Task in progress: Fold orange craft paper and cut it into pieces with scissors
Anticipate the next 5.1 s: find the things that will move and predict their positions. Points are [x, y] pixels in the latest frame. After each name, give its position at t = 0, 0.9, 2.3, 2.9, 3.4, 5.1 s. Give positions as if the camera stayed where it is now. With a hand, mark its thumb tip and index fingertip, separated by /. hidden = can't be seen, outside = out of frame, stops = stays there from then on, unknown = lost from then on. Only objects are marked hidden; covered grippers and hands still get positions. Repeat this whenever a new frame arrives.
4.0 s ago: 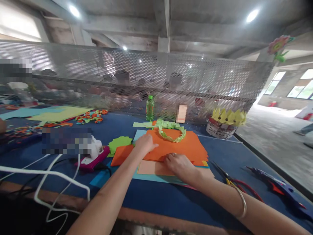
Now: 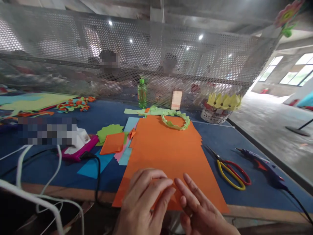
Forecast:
right hand: [193, 210]/[186, 179] [200, 227]/[186, 181] [201, 212]/[187, 179] [205, 225]/[185, 184] [203, 228]/[183, 187] [203, 200]/[197, 183]

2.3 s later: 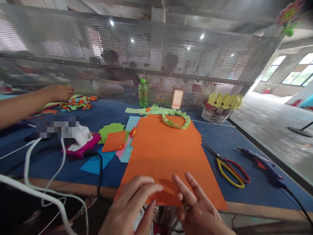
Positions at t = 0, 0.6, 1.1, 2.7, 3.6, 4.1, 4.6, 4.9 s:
small orange paper square: [114, 141] [114, 141] [114, 141] [114, 141] [115, 139] [134, 154] [166, 179] [166, 177]
right hand: [199, 206]/[186, 175] [203, 218]/[184, 179] [200, 220]/[182, 182] [201, 195]/[195, 179] unknown

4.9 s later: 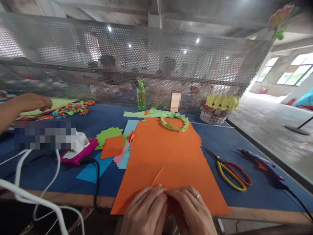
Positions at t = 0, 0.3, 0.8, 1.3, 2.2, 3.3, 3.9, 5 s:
large orange paper sheet: [169, 176] [169, 176] [169, 176] [169, 176] [169, 176] [169, 176] [169, 176] [169, 167]
small orange paper square: [166, 184] [169, 183] [169, 184] [169, 185] [169, 184] [162, 181] [145, 183] [125, 179]
left hand: [159, 201]/[168, 197] [151, 201]/[161, 195] [151, 200]/[163, 199] [147, 204]/[160, 202] [149, 202]/[159, 204] [131, 217]/[137, 190] [97, 216]/[111, 213] [123, 187]/[126, 189]
right hand: [176, 204]/[167, 194] [182, 200]/[173, 194] [176, 203]/[169, 204] [176, 204]/[171, 207] [176, 206]/[171, 208] [176, 206]/[168, 202] [165, 204]/[157, 198] [171, 195]/[168, 192]

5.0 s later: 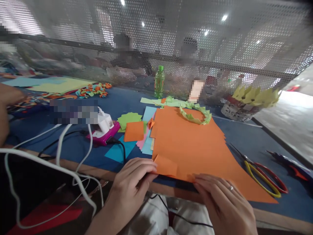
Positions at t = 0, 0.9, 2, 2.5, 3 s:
large orange paper sheet: [198, 160] [198, 166] stops
small orange paper square: [165, 167] [168, 174] [167, 177] stops
left hand: [152, 172]/[156, 174] [143, 186]/[150, 174] [152, 200]/[152, 189] [152, 194]/[155, 186] [152, 196]/[155, 187]
right hand: [199, 187]/[196, 183] [181, 192]/[175, 187] [180, 195]/[175, 186] [180, 197]/[175, 188] [180, 198]/[174, 189]

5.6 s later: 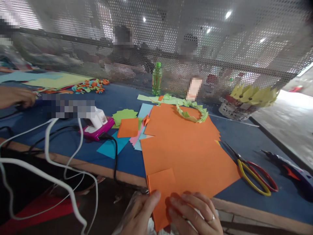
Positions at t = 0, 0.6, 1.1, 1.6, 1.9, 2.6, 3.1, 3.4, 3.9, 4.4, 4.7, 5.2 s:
large orange paper sheet: [183, 166] [181, 171] [177, 167] [175, 168] [171, 168] [170, 167] [168, 167] [166, 167] [165, 168] [166, 169] [167, 169] [164, 166]
small orange paper square: [164, 194] [159, 204] [180, 197] [187, 197] [188, 197] [186, 191] [185, 191] stops
right hand: [178, 212]/[172, 212] [167, 216]/[162, 222] [200, 207]/[193, 207] [207, 203]/[197, 202] [203, 212]/[196, 208] [200, 203]/[196, 206] [202, 204]/[196, 204] [202, 205]/[194, 205] [205, 205]/[196, 206] [203, 207]/[193, 204] [202, 206]/[193, 205] [205, 208]/[194, 206]

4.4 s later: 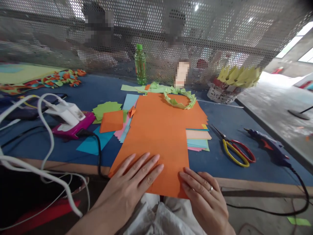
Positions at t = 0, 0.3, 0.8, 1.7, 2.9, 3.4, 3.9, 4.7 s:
large orange paper sheet: [154, 158] [154, 158] [151, 156] [154, 157] [152, 155] [152, 156] [168, 182] [166, 171]
small orange paper square: [172, 178] [172, 177] [172, 177] [172, 177] [173, 176] [174, 175] [251, 145] [182, 141]
left hand: [145, 183]/[162, 166] [147, 182]/[161, 166] [153, 182]/[167, 162] [149, 182]/[166, 166] [108, 165]/[130, 161] [106, 167]/[130, 158] [110, 155]/[131, 146] [166, 169]/[172, 155]
right hand: [190, 186]/[181, 185] [189, 186]/[180, 186] [191, 187]/[182, 187] [193, 187]/[181, 186] [197, 180]/[186, 185] [199, 179]/[186, 180] [258, 164]/[261, 171] [199, 144]/[190, 148]

